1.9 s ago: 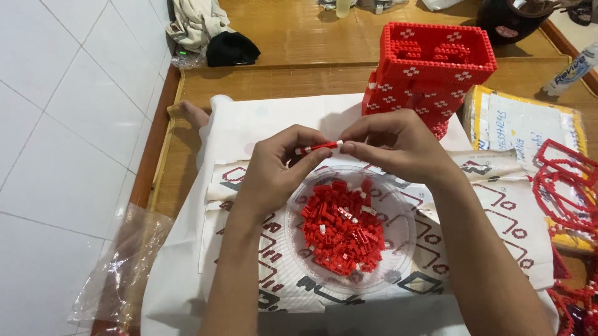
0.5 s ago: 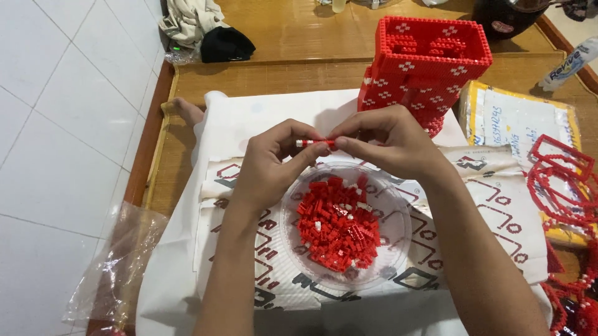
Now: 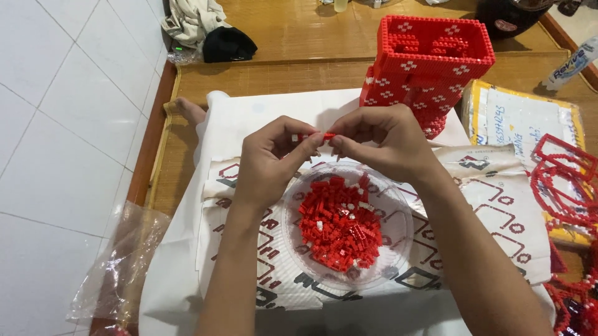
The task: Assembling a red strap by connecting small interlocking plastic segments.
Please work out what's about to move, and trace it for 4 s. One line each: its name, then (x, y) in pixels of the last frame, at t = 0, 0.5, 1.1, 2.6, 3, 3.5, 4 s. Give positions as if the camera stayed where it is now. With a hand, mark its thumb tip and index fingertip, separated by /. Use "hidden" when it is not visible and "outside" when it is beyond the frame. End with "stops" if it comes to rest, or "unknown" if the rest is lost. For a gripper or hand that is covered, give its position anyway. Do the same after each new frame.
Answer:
small red and white brick strip: (316, 137) (334, 132) (324, 133) (325, 142) (322, 141) (328, 146) (328, 141)
left hand: (321, 139)/(318, 133) (334, 156)/(338, 150) (320, 135)/(319, 129) (320, 142)/(330, 145) (317, 139)/(329, 145) (324, 146)/(329, 157) (326, 145)/(334, 149)

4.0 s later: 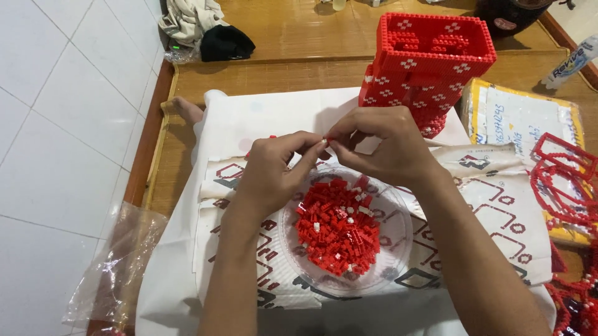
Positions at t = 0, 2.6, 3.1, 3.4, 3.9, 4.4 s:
right hand: (331, 147)/(327, 139) (343, 132)/(342, 130) (343, 132)/(347, 134) (344, 135)/(346, 135) (343, 140)/(341, 135) (345, 235)/(313, 213)

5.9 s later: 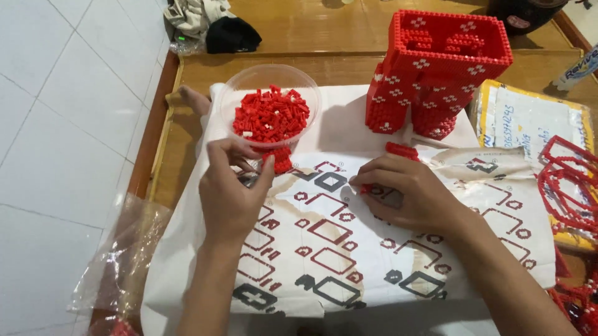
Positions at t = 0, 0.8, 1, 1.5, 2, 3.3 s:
printed paper instruction sheet: (378, 231) (381, 236) (381, 237) (377, 235) (388, 234) (405, 230)
left hand: (273, 159)/(247, 149) (249, 161)/(237, 148) (234, 158)/(229, 148) (214, 168)/(221, 153) (251, 199)/(239, 177) (257, 203)/(263, 189)
right hand: (364, 199)/(351, 183) (365, 198)/(353, 179) (369, 199)/(354, 181) (376, 198)/(354, 179) (386, 199)/(366, 185) (414, 183)/(406, 177)

